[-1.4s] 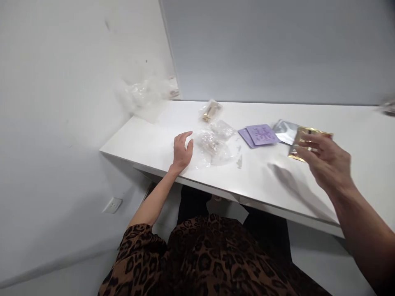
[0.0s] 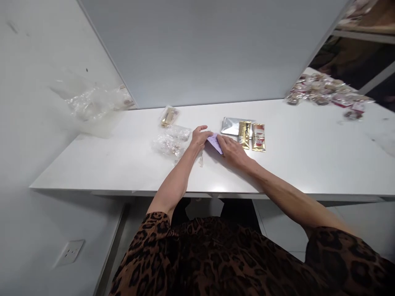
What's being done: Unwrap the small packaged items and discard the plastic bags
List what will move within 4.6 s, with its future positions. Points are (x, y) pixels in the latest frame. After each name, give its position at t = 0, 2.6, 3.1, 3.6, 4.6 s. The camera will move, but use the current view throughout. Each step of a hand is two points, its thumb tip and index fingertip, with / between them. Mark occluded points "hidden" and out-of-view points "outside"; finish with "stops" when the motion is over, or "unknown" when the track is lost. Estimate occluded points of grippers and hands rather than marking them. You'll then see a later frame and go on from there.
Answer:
purple flat packets: (214, 142) (303, 81) (303, 81) (303, 81) hidden
silver foil pouches: (231, 126) (234, 124) (255, 139) (273, 122) (307, 89)
gold foil packets: (252, 136) (213, 131) (212, 130) (215, 130) (221, 130)
left hand: (214, 132)/(208, 126) (224, 122)/(217, 130) (224, 123)/(215, 129) (224, 124)/(216, 129) (214, 117)/(224, 123)
right hand: (219, 148)/(216, 137) (232, 123)/(243, 118) (252, 137)/(260, 138) unknown

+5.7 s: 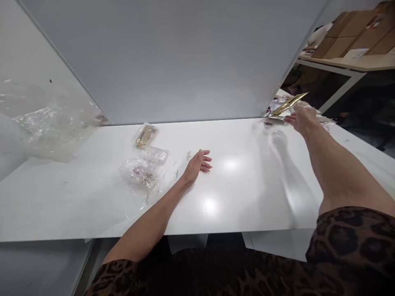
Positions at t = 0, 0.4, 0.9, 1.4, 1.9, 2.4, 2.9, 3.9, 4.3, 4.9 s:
gold foil packets: (289, 104) (270, 116) stops
clear plastic wrapping bag: (141, 175) (141, 175) (141, 175) (163, 180) (202, 161) (202, 151) (225, 145) (228, 140) (208, 122) (201, 130)
left hand: (201, 148)/(210, 152) (216, 158)/(219, 160) (139, 180)/(137, 171) (146, 188)/(146, 177) (190, 164)/(186, 154) (185, 146)/(187, 147) (158, 146)/(161, 147) (214, 161)/(207, 152) (200, 148)/(188, 144) (200, 146)/(206, 154)
right hand: (292, 106)/(292, 106) (240, 154)/(243, 152) (164, 185)/(169, 175) (168, 174)/(180, 173) (206, 147)/(209, 149) (223, 135)/(226, 141) (271, 129)/(266, 141) (277, 125)/(271, 134) (196, 150)/(203, 149) (197, 139)/(204, 150)

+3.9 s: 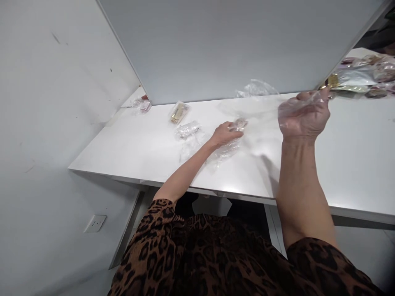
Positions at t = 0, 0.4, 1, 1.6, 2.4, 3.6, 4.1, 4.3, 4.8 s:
clear plastic wrapping bag: (262, 111) (241, 91) (230, 98) (236, 101) (267, 123) hidden hidden hidden (169, 135)
small gold item in clear sachet: hidden hidden hidden hidden (231, 143) (235, 140) (242, 143) stops
left hand: (243, 133)/(236, 126) (230, 118)/(218, 116) (230, 114)/(236, 123) (230, 115)/(232, 116) (233, 140)/(230, 131) (223, 142)/(228, 129) (234, 142)/(238, 140) (241, 131)/(227, 111) (137, 125)/(129, 114)
right hand: (334, 87)/(322, 98) (226, 118)/(232, 120) (228, 104)/(234, 115) (257, 81)/(264, 94) (283, 74)/(287, 94) unknown

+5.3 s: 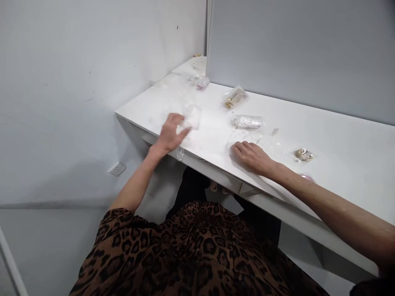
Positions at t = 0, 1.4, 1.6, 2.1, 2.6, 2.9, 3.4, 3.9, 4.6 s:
clear plastic wrapping bag: (182, 119) (145, 108) stops
rolled clear plastic wrapping bag: (248, 122) (248, 122) (248, 122) (248, 122) (248, 122) (253, 122) (286, 106) (295, 117) (322, 105)
plastic-wrapped pink bundle with label: (200, 83) (200, 83) (202, 79) (208, 88) (214, 104) (222, 105) stops
left hand: (191, 127)/(187, 119) (200, 88)/(190, 77) (208, 81)/(193, 71) (211, 93)/(205, 86) (240, 107)/(234, 97) (251, 127)/(251, 115) (287, 115)/(276, 99) (277, 102)/(286, 112) (275, 111)/(286, 112)
right hand: (238, 152)/(233, 151) (266, 149)/(265, 132) (269, 154)/(267, 134) (269, 149)/(264, 129) (284, 139)/(279, 133) (270, 147)/(270, 137) (286, 116)/(283, 118) (342, 106)/(328, 119) (372, 102)/(320, 107)

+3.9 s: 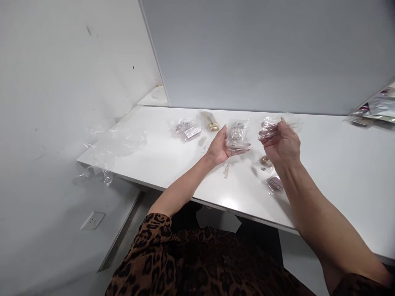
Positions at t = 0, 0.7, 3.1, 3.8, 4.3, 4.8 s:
rolled clear plastic wrapping bag: (247, 133) (262, 121) (228, 118) (233, 118) (236, 117) (217, 115)
left hand: (228, 123)/(240, 129) (230, 131)/(239, 130) (225, 128)/(224, 131) unknown
right hand: (278, 118)/(274, 129) (297, 112)/(264, 119) (232, 140)/(238, 142) (238, 147)/(248, 132) (275, 116)/(276, 118) (236, 138)/(248, 134)

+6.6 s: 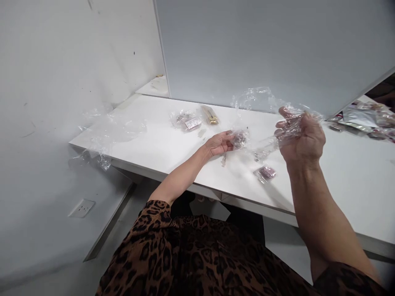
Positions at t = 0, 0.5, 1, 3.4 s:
rolled clear plastic wrapping bag: (272, 119) (272, 108) (281, 115) (316, 147)
small pinkish items in clear sachets: (238, 139) (233, 138) (234, 148) (250, 148)
left hand: (236, 135)/(236, 132) (239, 133)/(237, 127) (242, 142)/(235, 136) (245, 138)/(251, 137)
right hand: (302, 116)/(302, 115) (320, 106)/(315, 112) (314, 109)/(314, 114) (377, 161)/(377, 164)

